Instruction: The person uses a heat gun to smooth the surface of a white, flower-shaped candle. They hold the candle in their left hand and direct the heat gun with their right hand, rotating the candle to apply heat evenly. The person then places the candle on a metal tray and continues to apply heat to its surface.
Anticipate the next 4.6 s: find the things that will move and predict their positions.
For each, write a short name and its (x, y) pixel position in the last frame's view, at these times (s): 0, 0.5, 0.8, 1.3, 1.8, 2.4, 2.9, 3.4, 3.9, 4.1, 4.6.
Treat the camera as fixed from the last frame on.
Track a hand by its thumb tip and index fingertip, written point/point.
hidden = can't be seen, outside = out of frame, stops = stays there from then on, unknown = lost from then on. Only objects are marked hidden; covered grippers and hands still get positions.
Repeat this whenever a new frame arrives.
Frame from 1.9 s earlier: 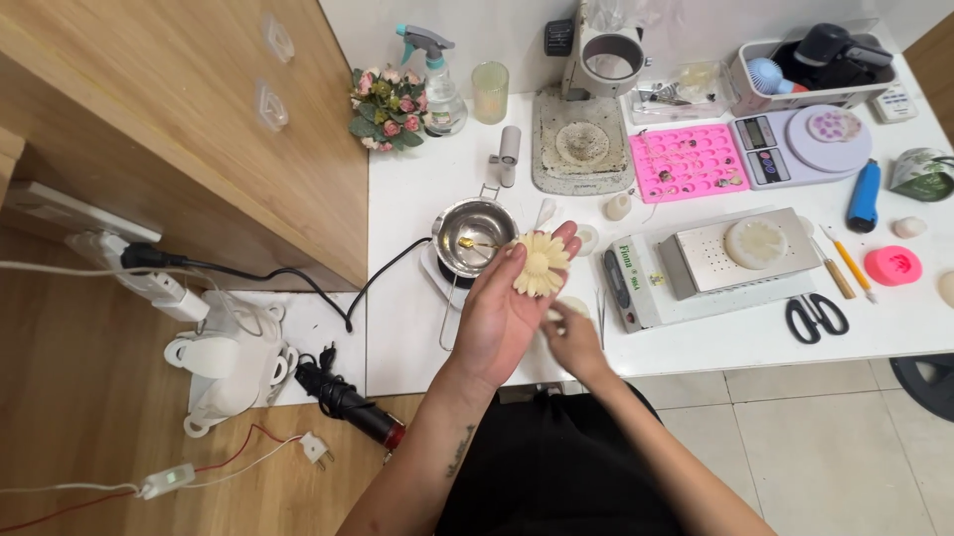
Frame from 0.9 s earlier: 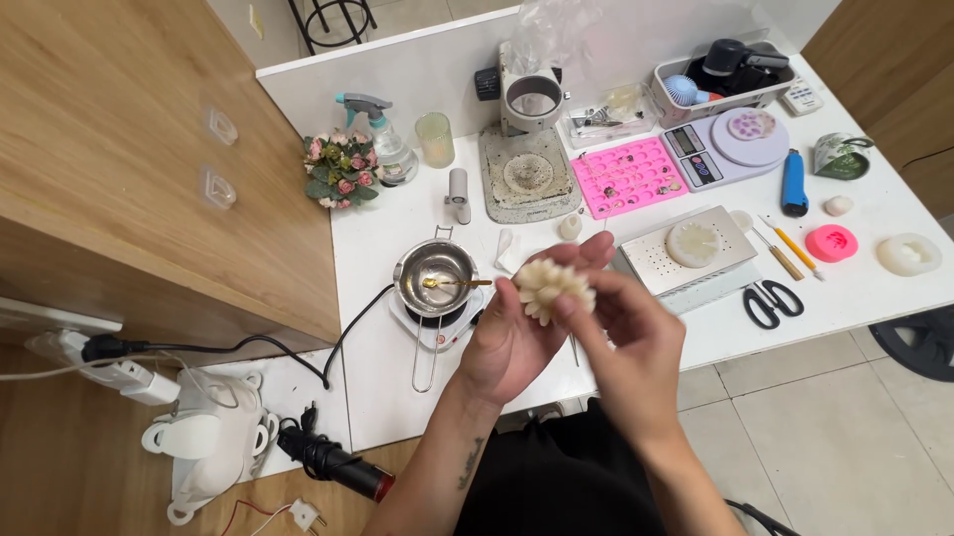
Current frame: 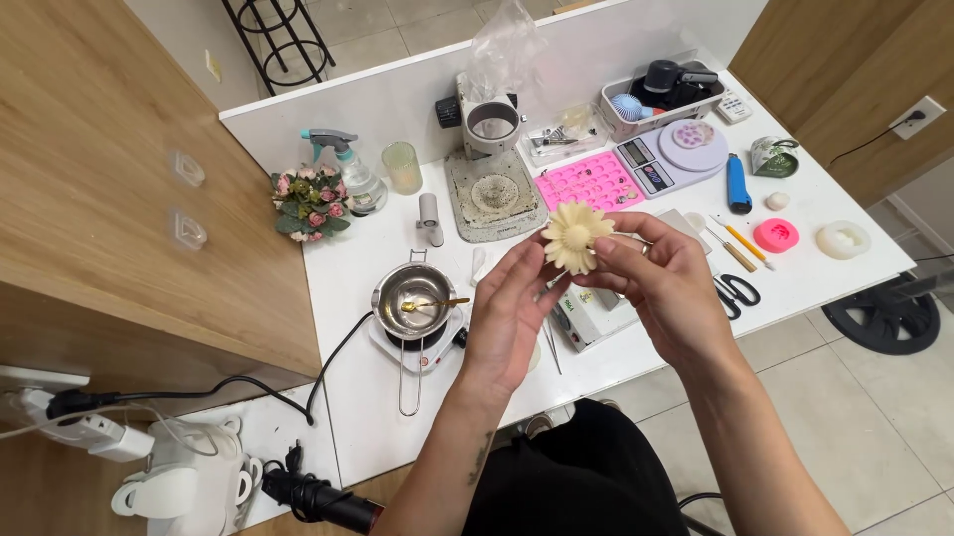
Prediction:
white flower-shaped candle: (577, 237) (568, 260) (572, 276) (584, 287) (592, 272) (587, 262) (580, 267) stops
small grey heat gun: (429, 217) (429, 217) (429, 217) (429, 217) (429, 217) (429, 217) (429, 217) (429, 217) (429, 217) (429, 217) (396, 212)
left hand: (528, 252)/(551, 230) (541, 256)/(555, 251) (534, 255)/(560, 255) (569, 259)/(583, 265) (593, 240)/(590, 246) (593, 258)/(585, 236) (669, 308)/(626, 284) (533, 293)/(484, 270) (513, 280)/(500, 288) (450, 287)/(419, 283) (404, 213)/(370, 191)
right hand: (610, 238)/(600, 221) (602, 254)/(584, 245) (608, 265)/(590, 255) (669, 282)/(683, 260) (650, 272)/(675, 219) (658, 264)/(668, 217) (696, 361)/(646, 328) (822, 376)/(759, 401) (802, 381)/(758, 395) (754, 391)/(697, 394) (654, 399)/(629, 365)

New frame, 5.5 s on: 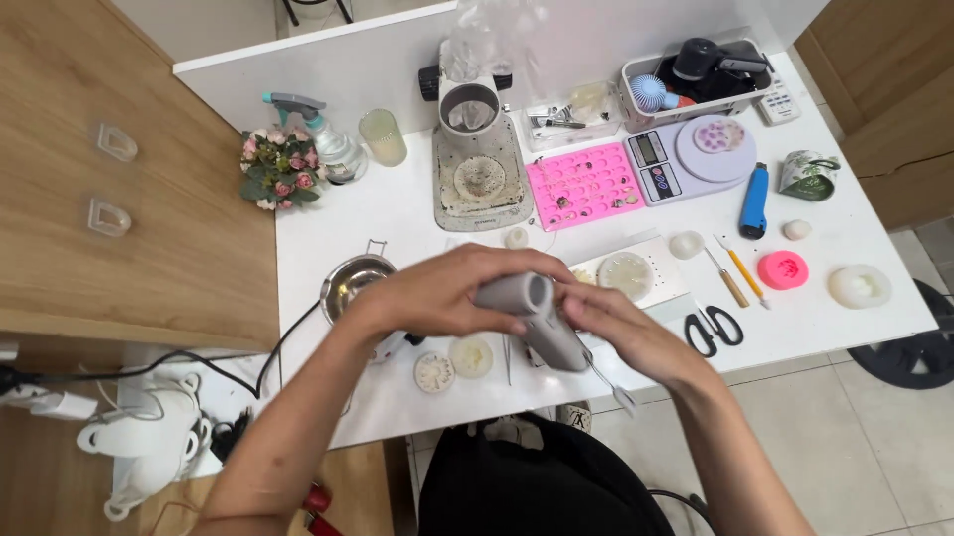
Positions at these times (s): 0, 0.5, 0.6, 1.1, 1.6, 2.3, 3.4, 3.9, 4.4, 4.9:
white flower-shaped candle: (583, 277) (583, 277) (583, 277) (583, 277) (577, 293) (581, 294) hidden hidden (599, 300) (599, 300)
small grey heat gun: (538, 316) (659, 371) (677, 372) (660, 349) (662, 334) (658, 318) (636, 348) (635, 346) (562, 354) (551, 352)
left hand: (526, 340)/(572, 278) (585, 350)/(564, 309) (575, 363)/(563, 340) (560, 291)/(543, 277) (573, 306)/(554, 293) (556, 291)/(548, 277) (631, 355)/(624, 355) (624, 357)/(625, 354) (559, 349)/(582, 352) (558, 342)/(572, 359)
right hand: (567, 304)/(537, 293) (689, 373)/(635, 374) (700, 377)/(656, 381) (675, 356)/(655, 367) (680, 333)/(651, 349) (677, 317)/(643, 335) (677, 370)/(621, 360) (670, 379)/(616, 358) (654, 363)/(630, 328) (713, 321)/(695, 298)

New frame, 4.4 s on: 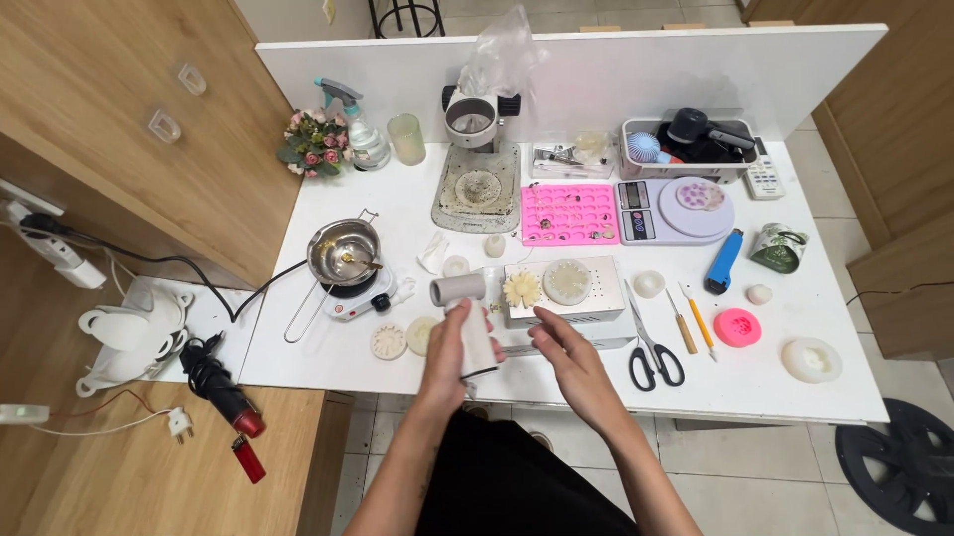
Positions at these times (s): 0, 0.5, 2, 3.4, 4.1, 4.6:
small grey heat gun: (468, 313) (458, 307) (461, 290) (472, 291) (512, 280) (567, 355)
left hand: (462, 302)/(487, 316) (462, 295)/(475, 318) (474, 282)/(475, 302) (485, 293)/(480, 308) (528, 286)/(509, 293) (529, 301)/(519, 285)
right hand: (539, 333)/(536, 308) (603, 312)/(599, 295) (585, 334)/(632, 250) (600, 352)/(630, 318) (576, 337)/(588, 324) (553, 363)/(549, 366)

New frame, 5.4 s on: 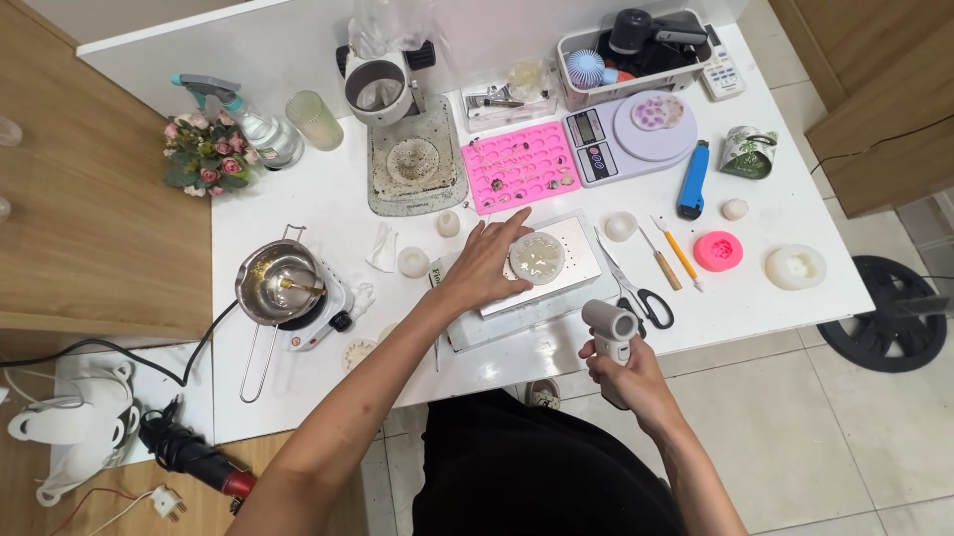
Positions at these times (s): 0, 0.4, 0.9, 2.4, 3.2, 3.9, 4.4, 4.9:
small grey heat gun: (611, 338) (601, 341) (529, 320) (529, 298) (535, 293) (531, 290) (523, 297) (520, 303)
left hand: (527, 291)/(525, 207) (537, 286)/(537, 202) (468, 273)/(460, 254) (500, 299)/(478, 250) (513, 305)/(502, 257) (505, 304)/(462, 242) stops
right hand: (592, 360)/(589, 337) (586, 364)/(582, 342) (521, 350)/(520, 324) (519, 328)/(525, 302) (523, 323)/(532, 291) (519, 318)/(529, 289) (514, 324)/(519, 298) (512, 329)/(517, 299)

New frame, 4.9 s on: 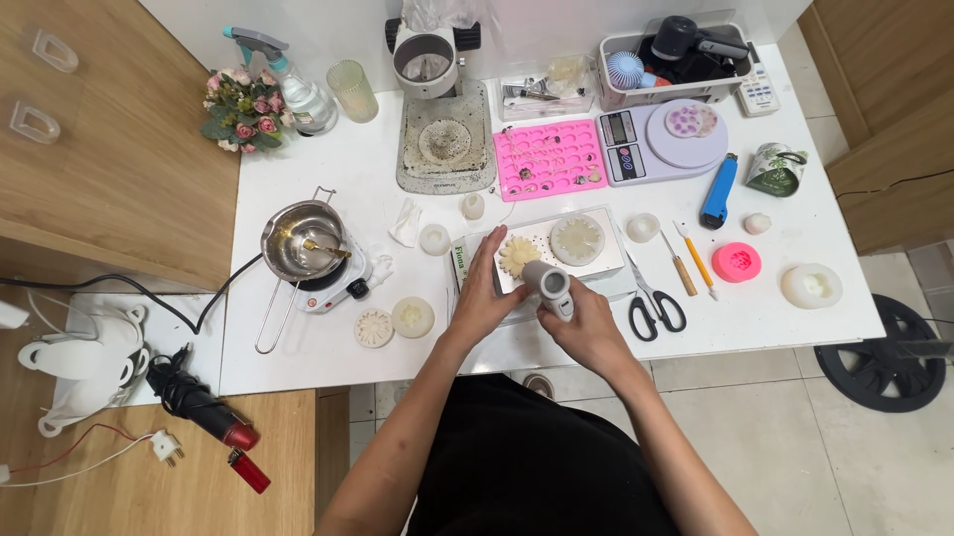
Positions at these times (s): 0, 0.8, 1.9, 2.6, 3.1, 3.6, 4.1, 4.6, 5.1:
small grey heat gun: (552, 287) (555, 284) (551, 269) (565, 264) (555, 270) (555, 269) (564, 262) (564, 261) (557, 268)
left hand: (531, 292)/(499, 227) (534, 292)/(499, 227) (535, 293)/(499, 229) (536, 294)/(502, 231) (537, 295)/(503, 232) (537, 296)/(504, 232) (527, 294)/(522, 238) (528, 291)/(516, 238) (530, 293)/(512, 239)
right hand: (542, 312)/(548, 284) (546, 311)/(550, 277) (554, 305)/(552, 268) (566, 300)/(565, 266) (556, 304)/(553, 273) (555, 303)/(554, 275) (563, 297)/(566, 271) (562, 297)/(567, 270) (560, 301)/(560, 274)

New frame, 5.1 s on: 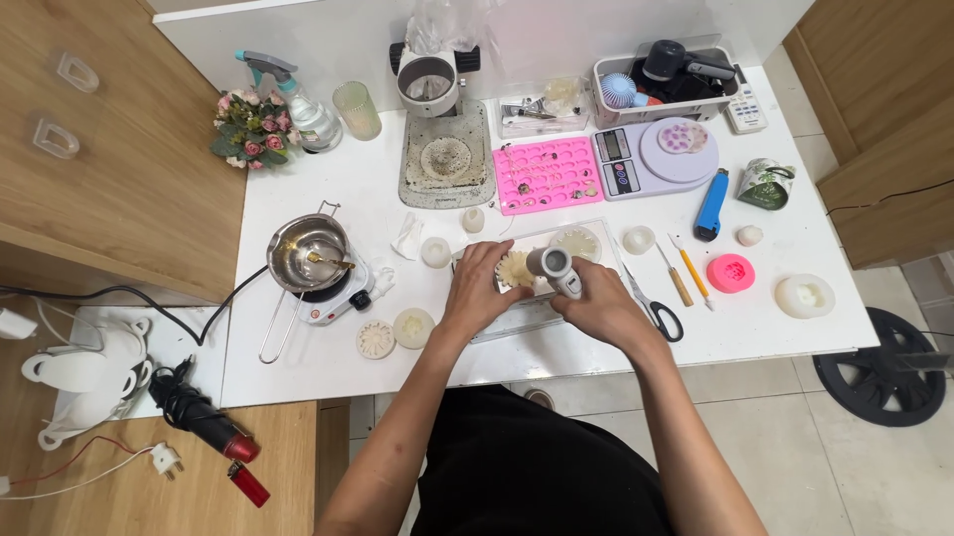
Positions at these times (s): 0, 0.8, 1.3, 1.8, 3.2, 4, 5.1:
left hand: (528, 295)/(511, 243) (525, 295)/(509, 242) (525, 294)/(509, 243) (524, 295)/(509, 244) (675, 436)/(653, 457) (741, 486)/(649, 523) (527, 299)/(518, 249)

